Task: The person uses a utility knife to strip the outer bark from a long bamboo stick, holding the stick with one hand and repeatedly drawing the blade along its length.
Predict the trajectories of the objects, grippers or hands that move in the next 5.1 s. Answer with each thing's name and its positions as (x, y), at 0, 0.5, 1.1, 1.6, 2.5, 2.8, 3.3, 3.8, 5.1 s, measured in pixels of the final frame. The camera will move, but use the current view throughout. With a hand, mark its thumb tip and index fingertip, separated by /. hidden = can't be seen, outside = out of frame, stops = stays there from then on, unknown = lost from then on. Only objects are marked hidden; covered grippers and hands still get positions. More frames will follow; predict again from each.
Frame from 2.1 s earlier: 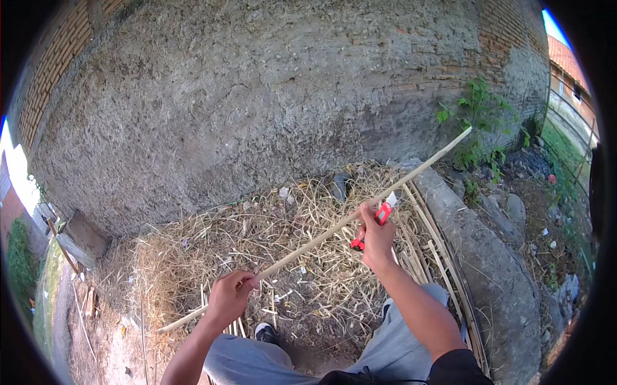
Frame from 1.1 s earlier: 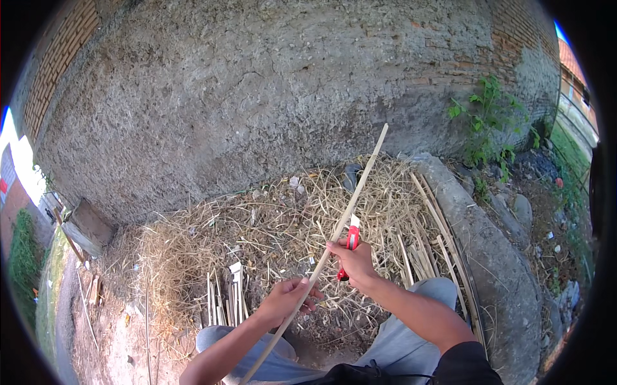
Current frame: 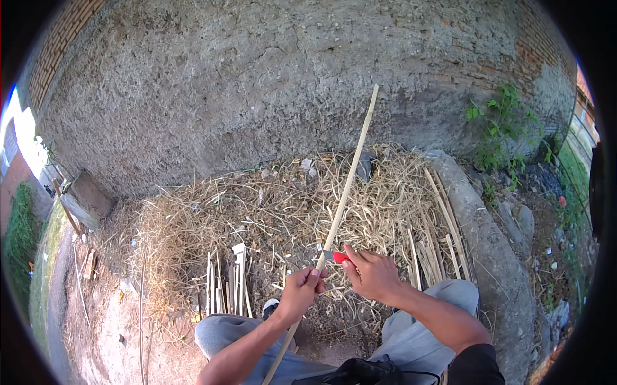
long bamboo strip: (327, 247) (330, 248) (355, 271) (328, 249) (340, 266) (348, 275) (340, 283) (314, 277) (324, 283)
red utility knife: (341, 258) (337, 268) (382, 212) (349, 263) (365, 240) (392, 210) (403, 199) (361, 246) (340, 271)
left hand: (317, 272)/(325, 277) (318, 276)/(328, 282) (328, 302)/(334, 308) (316, 280)/(324, 285) (324, 299)/(329, 307) (323, 317)/(327, 324) (274, 369)/(278, 378) (274, 351)/(276, 365) (304, 312)/(312, 320)
right hand: (346, 265)/(347, 247) (338, 274)/(343, 268) (379, 221)/(383, 220) (350, 268)/(353, 260) (365, 246)/(367, 241) (394, 215)/(395, 211) (405, 202)/(406, 202) (362, 251)/(361, 244) (341, 282)/(344, 276)

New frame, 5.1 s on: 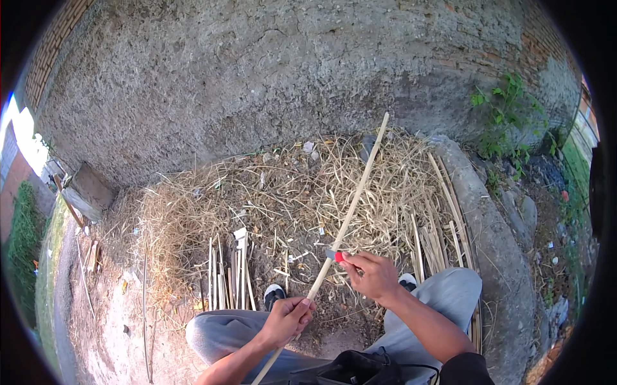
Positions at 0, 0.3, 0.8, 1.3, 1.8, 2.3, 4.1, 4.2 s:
long bamboo strip: (325, 269) (340, 271) (332, 277) (325, 282) (331, 294) (318, 258) (329, 266) (332, 267)
red utility knife: (341, 257) (376, 231) (368, 239) (366, 234) (394, 216) (344, 258) (353, 239) (358, 232)
left hand: (305, 299)/(314, 308) (307, 319)/(312, 329) (284, 350)/(289, 360) (268, 372)/(270, 380) outside (302, 290)/(310, 295) (312, 305)/(315, 310) (311, 309)/(313, 313)
right hand: (343, 268)/(346, 261) (379, 235)/(380, 231) (369, 244)/(370, 240) (371, 239)/(371, 235) (396, 220)/(397, 221) (346, 261)/(345, 255) (361, 242)/(360, 237) (365, 238)/(364, 233)

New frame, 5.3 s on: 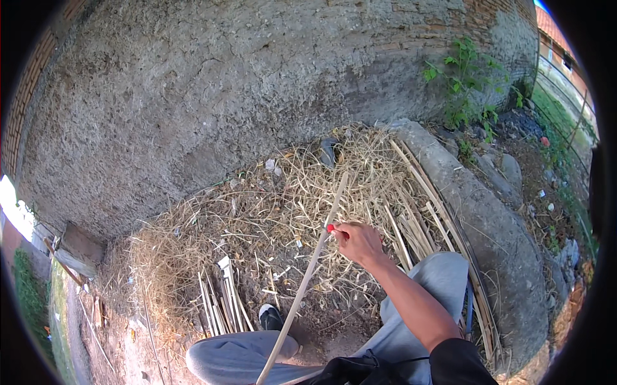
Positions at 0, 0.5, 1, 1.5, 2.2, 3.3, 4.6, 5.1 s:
long bamboo strip: (300, 295) (312, 303) (298, 255) (290, 257) (294, 261) (288, 256) (303, 258) (306, 254)
red utility knife: (332, 228) (328, 231) (318, 253) (305, 280) (301, 285) (298, 277) (311, 280) (310, 287)
left hand: outside (269, 367)/(274, 371) (288, 293)/(299, 295) (284, 293)/(294, 295) (290, 299)/(299, 303) (286, 296)/(297, 303) (294, 297)/(304, 302) (295, 299)/(306, 304)
right hand: (341, 231)/(340, 229) (329, 235)/(331, 231) (318, 259)/(319, 251) (304, 285)/(305, 275) (303, 292)/(310, 289) (301, 283)/(307, 280) (315, 286)/(317, 273) (311, 294)/(313, 280)

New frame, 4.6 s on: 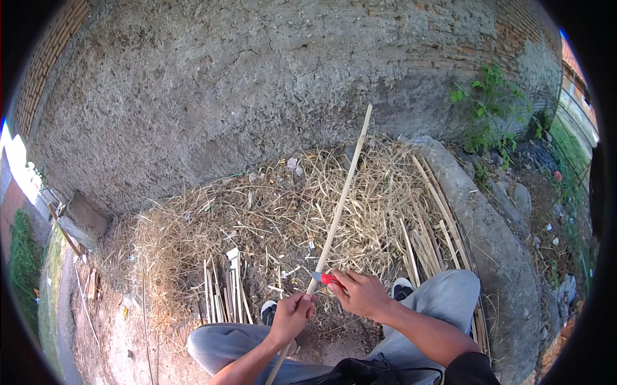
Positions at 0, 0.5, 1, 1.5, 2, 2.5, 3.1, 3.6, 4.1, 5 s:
long bamboo strip: (323, 258) (327, 254) (326, 257) (325, 270) (318, 281) (316, 282) (319, 289) (313, 292) (297, 289) (326, 263)
red utility knife: (329, 280) (328, 287) (334, 269) (345, 251) (350, 241) (346, 239) (356, 229) (349, 236) (365, 223) (322, 281)
left hand: (309, 296)/(317, 301) (310, 297)/(319, 303) (309, 305)/(315, 312) (304, 321)/(306, 327) (277, 358)/(280, 358) (276, 369)/(277, 377) outside outside outside (310, 300)/(309, 307)
right hand: (332, 287)/(335, 274) (328, 293)/(331, 281) (333, 275)/(337, 264) (346, 255)/(351, 245) (349, 246)/(355, 236) (344, 244)/(348, 236) (353, 234)/(356, 229) (348, 238)/(351, 233) (368, 223)/(370, 225) (322, 285)/(329, 282)

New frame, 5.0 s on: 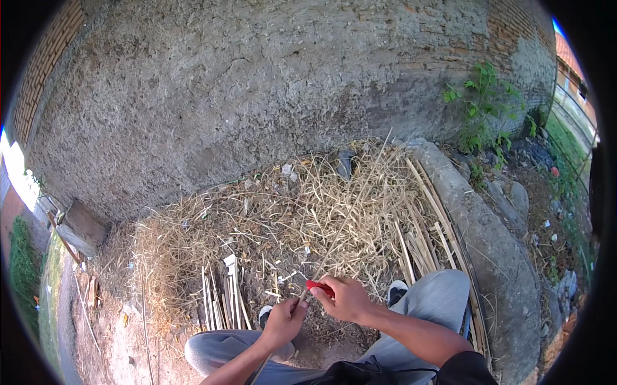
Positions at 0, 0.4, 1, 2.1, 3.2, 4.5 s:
long bamboo strip: (318, 269) (315, 266) (305, 266) (309, 287) (278, 296) (298, 298)
red utility knife: (314, 286) (319, 286) (310, 290) (341, 241) (358, 226) (362, 244)
left hand: (303, 305)/(302, 312) (299, 299)/(309, 302) (293, 304)/(302, 307) (264, 368)/(266, 382) outside (219, 373)/(205, 349)
right hand: (314, 290)/(321, 286) (317, 292)/(322, 286) (309, 297)/(317, 285) (342, 243)/(346, 241) (362, 227)/(366, 241) (350, 234)/(340, 240)

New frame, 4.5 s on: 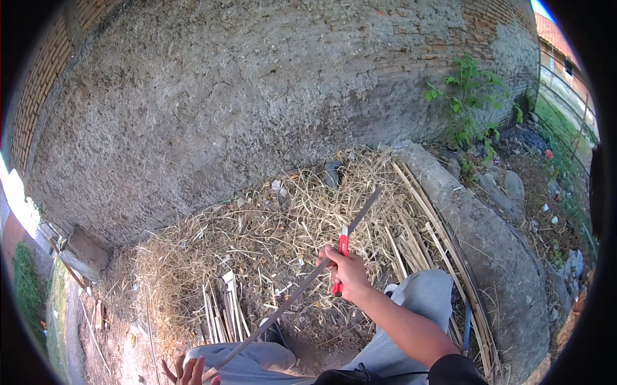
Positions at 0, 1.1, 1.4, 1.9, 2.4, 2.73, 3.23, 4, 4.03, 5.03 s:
long bamboo strip: (284, 307) (295, 313) (303, 298) (292, 295) (297, 305) (303, 310) (297, 312) stops
red utility knife: (342, 253) (343, 256) (337, 257) (317, 269) (312, 281) (337, 253) (349, 243) (318, 280) (317, 281) (333, 256)
left hand: (218, 380)/(203, 358) (289, 325)/(299, 323) (299, 301)/(308, 308) (283, 305)/(293, 316) (290, 318)/(298, 330) (292, 327)/(297, 340) (289, 325)/(294, 336) (292, 310)/(294, 328) (292, 310)/(294, 328) (289, 321)/(292, 339)
right hand: (329, 245)/(322, 251) (325, 253)/(321, 258) (320, 254)/(318, 266) (318, 273)/(319, 261) (314, 286)/(316, 274) (338, 257)/(341, 250) (350, 246)/(350, 240) (318, 286)/(322, 275) (318, 286)/(321, 276) (335, 259)/(337, 257)

